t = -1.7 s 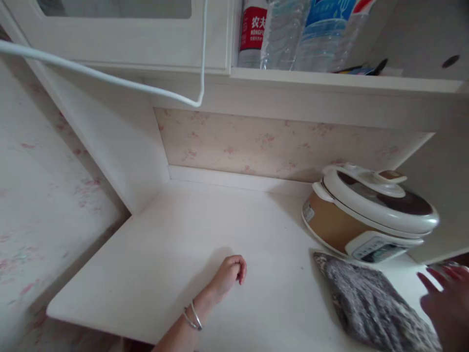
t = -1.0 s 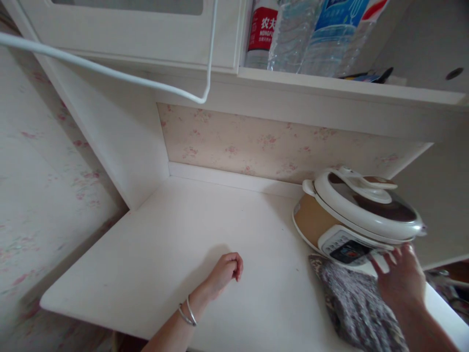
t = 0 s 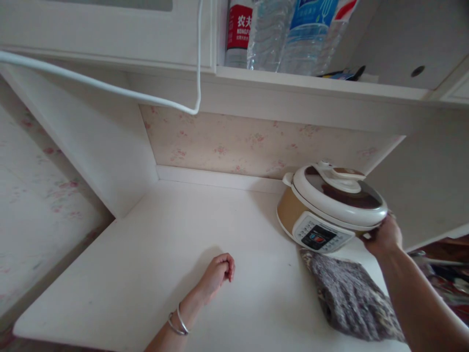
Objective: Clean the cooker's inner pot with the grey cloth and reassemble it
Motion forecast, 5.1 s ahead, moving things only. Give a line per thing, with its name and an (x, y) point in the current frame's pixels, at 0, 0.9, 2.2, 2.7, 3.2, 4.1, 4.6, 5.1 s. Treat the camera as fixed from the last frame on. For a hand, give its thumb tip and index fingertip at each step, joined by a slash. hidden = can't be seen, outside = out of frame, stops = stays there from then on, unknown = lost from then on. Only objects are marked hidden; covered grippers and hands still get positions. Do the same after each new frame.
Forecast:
gold and white cooker body: (321, 221) (247, 218) (171, 199) (166, 194) stops
round white-rimmed cooker lid: (341, 191) (253, 181) (169, 164) (163, 162) stops
grey patterned cloth: (350, 296) (350, 296) (350, 296) (350, 296) (351, 298) (152, 270) (131, 274) (121, 266)
left hand: (231, 272)/(232, 270) (228, 258)/(224, 253) (175, 209)/(141, 193) (168, 206)/(133, 190) (194, 251)/(191, 245) unknown
right hand: (373, 213)/(372, 213) (289, 201)/(282, 202) unknown

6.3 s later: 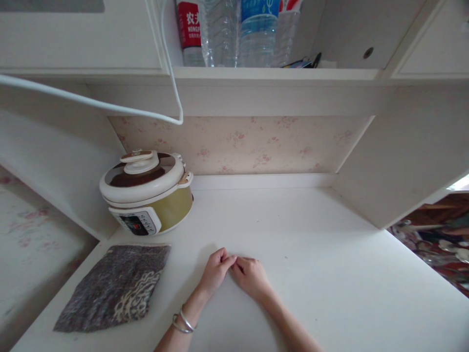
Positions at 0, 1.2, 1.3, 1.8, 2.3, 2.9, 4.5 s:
gold and white cooker body: (150, 209) (150, 209) (150, 209) (149, 209) (151, 208) (151, 208) (240, 215)
round white-rimmed cooker lid: (142, 173) (142, 173) (142, 173) (141, 174) (143, 173) (143, 174) (239, 177)
right hand: (234, 263)/(234, 274) (218, 216)/(217, 207) (196, 195)/(201, 188) (177, 176)/(188, 173) (181, 176)/(187, 175) (182, 173)/(187, 172) (276, 179)/(271, 181)

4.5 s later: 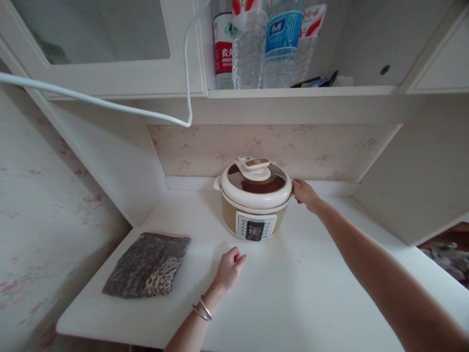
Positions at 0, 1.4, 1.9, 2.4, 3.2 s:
right hand: (291, 183)/(286, 185) (242, 160)/(254, 160) (243, 161)/(253, 160) stops

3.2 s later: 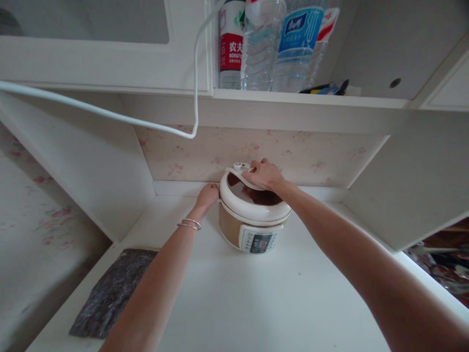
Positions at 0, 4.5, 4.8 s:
round white-rimmed cooker lid: (256, 191) (338, 298) (345, 281)
right hand: (245, 172)/(251, 168) (371, 295)/(352, 283) (380, 281)/(358, 264)

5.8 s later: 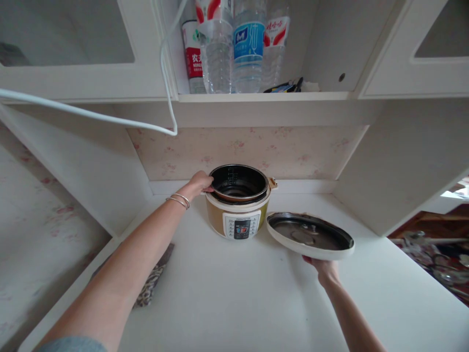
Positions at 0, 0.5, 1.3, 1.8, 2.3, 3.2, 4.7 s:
black inner pot with gold exterior: (237, 185) (238, 184) (232, 158) (196, 228) (179, 296) (196, 280) (196, 280)
left hand: (215, 179)/(214, 183) (215, 180)/(216, 178) (195, 149)/(198, 148) (154, 210)/(154, 206) (145, 279)/(146, 277) (122, 287)/(124, 282) unknown
right hand: (305, 251)/(313, 241) (308, 259)/(317, 245) (301, 285)/(306, 290) (274, 254)/(260, 238) (234, 285)/(224, 280) (252, 268)/(244, 270) (194, 312)/(196, 283)

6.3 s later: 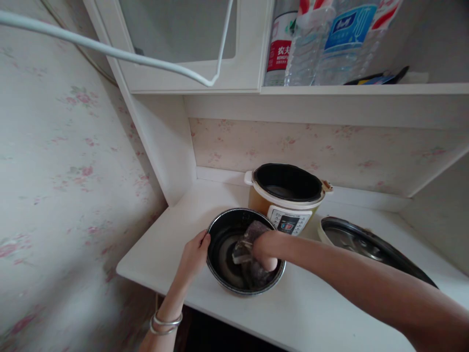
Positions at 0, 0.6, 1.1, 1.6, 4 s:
grey patterned cloth: hidden (241, 224) (230, 253) (221, 237) (224, 236)

